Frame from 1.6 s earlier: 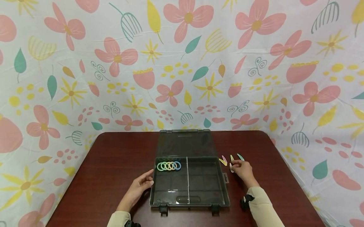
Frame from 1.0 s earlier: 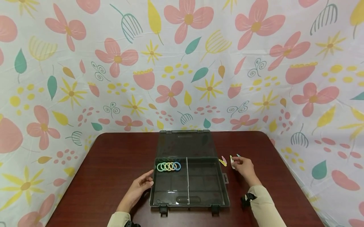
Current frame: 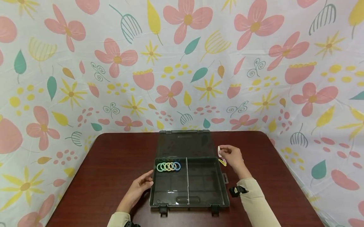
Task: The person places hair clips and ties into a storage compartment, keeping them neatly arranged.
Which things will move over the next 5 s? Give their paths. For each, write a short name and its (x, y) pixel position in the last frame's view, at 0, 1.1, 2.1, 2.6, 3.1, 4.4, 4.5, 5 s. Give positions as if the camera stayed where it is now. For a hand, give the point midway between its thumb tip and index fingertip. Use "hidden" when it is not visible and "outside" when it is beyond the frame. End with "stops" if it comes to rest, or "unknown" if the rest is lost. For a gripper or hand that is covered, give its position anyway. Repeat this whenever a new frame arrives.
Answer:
white hair clip: (220, 151) (197, 160) (189, 167) stops
right hand: (226, 149) (204, 159) (195, 166) (195, 167) (195, 167) (215, 149) (222, 147) (244, 147)

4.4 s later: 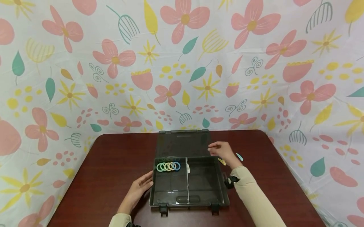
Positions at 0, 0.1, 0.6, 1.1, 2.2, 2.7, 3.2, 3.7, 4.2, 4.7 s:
light blue hair clip: (240, 156) (240, 156) (240, 156) (240, 156) (239, 157) (237, 154) (228, 149) (218, 147) (203, 153) (196, 160)
right hand: (215, 148) (221, 146) (243, 146) (247, 153) (246, 155) (244, 153) (235, 147) (225, 146) (210, 152) (202, 159)

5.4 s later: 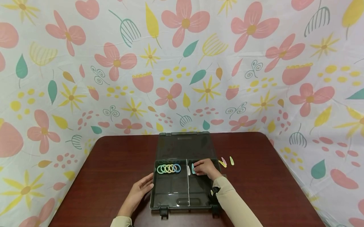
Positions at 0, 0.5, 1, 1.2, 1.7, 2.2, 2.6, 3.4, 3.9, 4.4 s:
right hand: (200, 167) (199, 168) (199, 169) (198, 169) (199, 168) (204, 157) (219, 148) (239, 156) (238, 159) (238, 159)

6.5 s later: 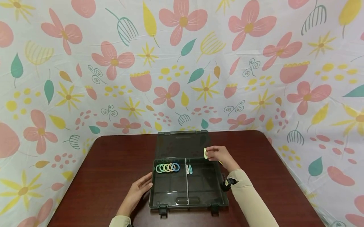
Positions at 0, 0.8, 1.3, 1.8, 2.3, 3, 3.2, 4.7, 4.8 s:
light green hair clip: (205, 153) (196, 163) (195, 168) stops
right hand: (212, 151) (202, 162) (201, 167) (200, 168) (200, 168) (201, 166) (203, 160) (229, 158) (229, 158)

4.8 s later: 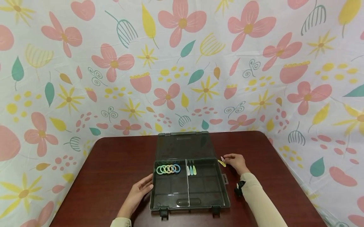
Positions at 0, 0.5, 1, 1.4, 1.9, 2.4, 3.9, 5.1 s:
pink hair clip: (223, 160) (223, 159) (225, 157) (225, 155) (222, 152) (211, 152) (198, 169) (198, 170)
right hand: (230, 159) (230, 158) (232, 156) (232, 154) (228, 150) (217, 152) (205, 168) (204, 169)

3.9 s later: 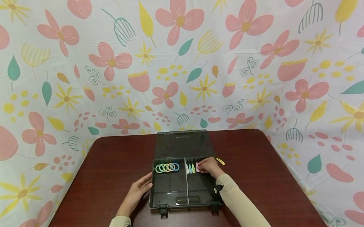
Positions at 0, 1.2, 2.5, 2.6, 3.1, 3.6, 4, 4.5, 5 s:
right hand: (203, 166) (203, 167) (212, 150) (215, 148) (228, 151) (228, 159) (227, 160) (227, 160) (226, 157)

